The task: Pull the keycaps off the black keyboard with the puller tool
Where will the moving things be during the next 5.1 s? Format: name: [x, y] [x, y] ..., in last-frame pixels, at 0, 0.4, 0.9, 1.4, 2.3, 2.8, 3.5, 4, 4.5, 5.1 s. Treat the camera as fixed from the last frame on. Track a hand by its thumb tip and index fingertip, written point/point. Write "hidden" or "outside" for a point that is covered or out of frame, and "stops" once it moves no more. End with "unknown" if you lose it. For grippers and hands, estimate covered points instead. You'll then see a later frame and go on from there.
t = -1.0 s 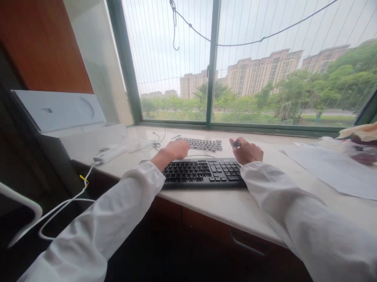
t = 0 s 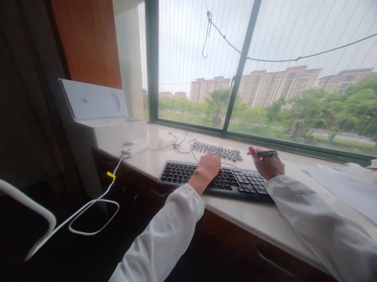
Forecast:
dark pen-shaped keycap puller: [258, 154] [251, 149] [240, 150] [239, 152] [237, 152] [236, 150] [232, 150] stops

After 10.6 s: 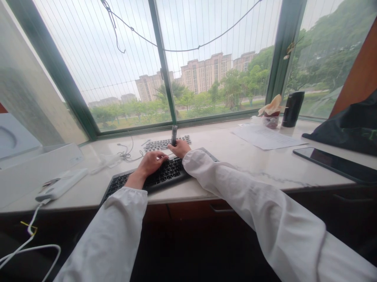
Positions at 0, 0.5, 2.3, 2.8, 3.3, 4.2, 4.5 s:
dark pen-shaped keycap puller: [174, 137] [176, 137] hidden [182, 135] [181, 136] stops

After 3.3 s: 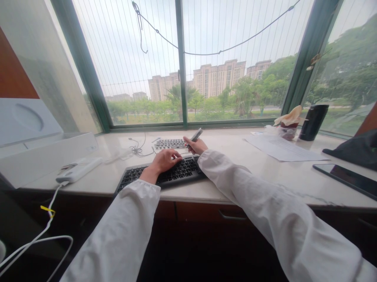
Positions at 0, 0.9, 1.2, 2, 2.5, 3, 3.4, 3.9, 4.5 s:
right hand: [183, 137]/[185, 147] [184, 146]/[188, 150] [184, 143]/[186, 151] [185, 141]/[186, 152] [186, 140]/[187, 151] [186, 140]/[187, 151] [185, 140]/[187, 151] [185, 144]/[187, 150] [184, 145]/[192, 152]

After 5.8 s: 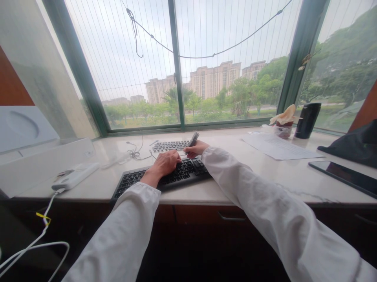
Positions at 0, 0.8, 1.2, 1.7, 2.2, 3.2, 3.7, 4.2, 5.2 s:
dark pen-shaped keycap puller: [193, 142] [190, 140] [190, 140] [189, 140] [190, 141] [190, 139] [185, 141] [182, 141] [191, 139]
left hand: [180, 160]/[178, 161] [181, 159]/[181, 162] [182, 158]/[179, 160] [179, 159]/[179, 160] [180, 159]/[179, 160] [176, 161]/[177, 162] [175, 161]/[175, 161] [175, 160]/[174, 162] [184, 175]/[180, 160]

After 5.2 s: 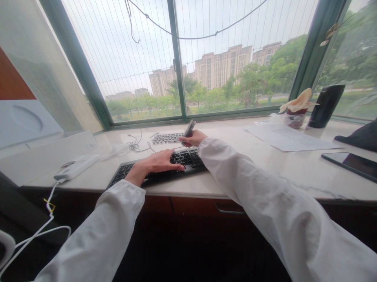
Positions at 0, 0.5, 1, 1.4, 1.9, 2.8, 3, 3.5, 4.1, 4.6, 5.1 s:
dark pen-shaped keycap puller: [188, 130] [197, 122] [208, 114] [198, 122] [193, 128] [192, 128] [193, 128] [195, 129] [191, 129] [194, 131] [189, 128]
black keyboard: [163, 167] [168, 165] [175, 158] stops
left hand: [181, 167]/[178, 152] [174, 176]/[182, 147] [171, 169]/[185, 142] [177, 159]/[183, 147] [180, 149]/[182, 150] stops
right hand: [178, 139]/[183, 144] [187, 130]/[190, 136] [197, 120]/[200, 129] [189, 130]/[194, 136] [185, 137]/[190, 141] [185, 137]/[190, 142] [186, 137]/[190, 142] [186, 138]/[192, 144] [183, 137]/[187, 142] [185, 137]/[190, 145] [182, 138]/[184, 142]

